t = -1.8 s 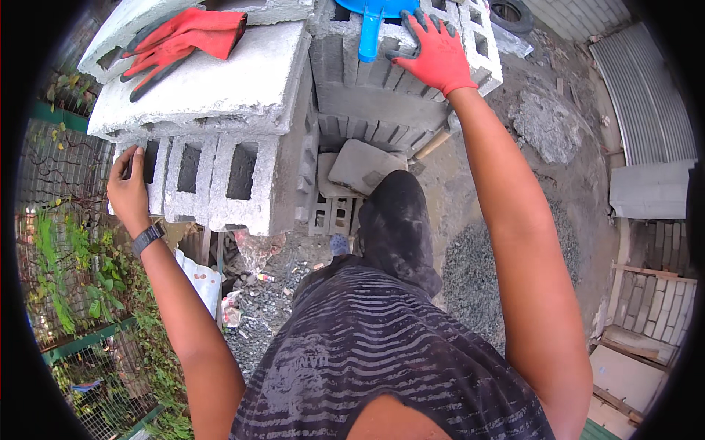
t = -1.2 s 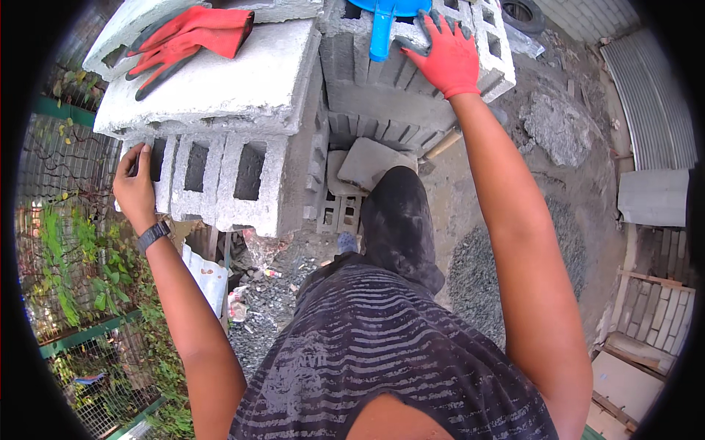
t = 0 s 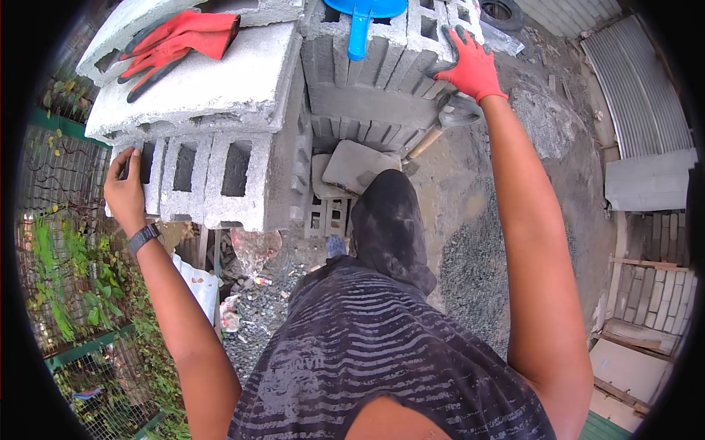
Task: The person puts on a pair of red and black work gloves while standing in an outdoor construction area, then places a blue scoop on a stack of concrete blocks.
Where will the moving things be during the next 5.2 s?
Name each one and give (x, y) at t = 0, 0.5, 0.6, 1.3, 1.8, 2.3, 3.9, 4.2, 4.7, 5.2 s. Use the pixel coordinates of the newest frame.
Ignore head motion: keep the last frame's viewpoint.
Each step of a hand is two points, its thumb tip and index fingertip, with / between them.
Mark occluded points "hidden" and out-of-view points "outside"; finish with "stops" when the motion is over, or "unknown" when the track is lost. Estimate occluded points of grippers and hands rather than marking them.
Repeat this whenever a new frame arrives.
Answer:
right hand: (438, 75)/(449, 29) (431, 70)/(450, 30) (432, 68)/(451, 30) (433, 63)/(449, 29) (439, 79)/(448, 31) (451, 73)/(451, 33) (433, 70)/(452, 34) (420, 81)/(442, 39) (420, 82)/(435, 49) (420, 77)/(439, 45)

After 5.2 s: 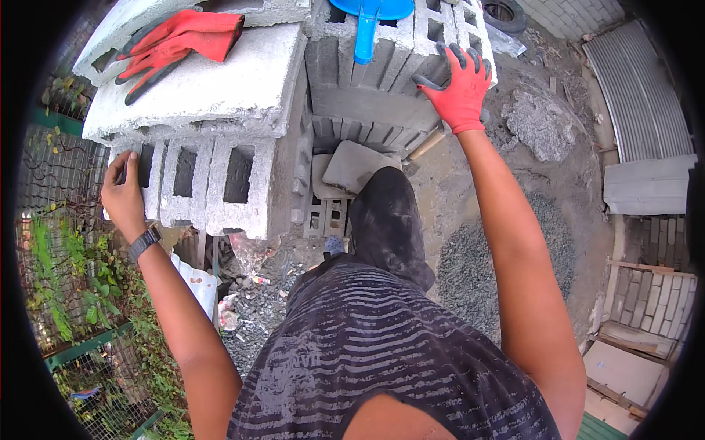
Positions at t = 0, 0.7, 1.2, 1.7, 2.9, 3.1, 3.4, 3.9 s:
left hand: (132, 154)/(128, 152) (137, 151)/(131, 150) (133, 152)/(130, 151) (131, 155)/(128, 154) (125, 156)/(122, 156) (124, 151)/(114, 147) (124, 145)/(115, 141) (121, 146)/(111, 156)

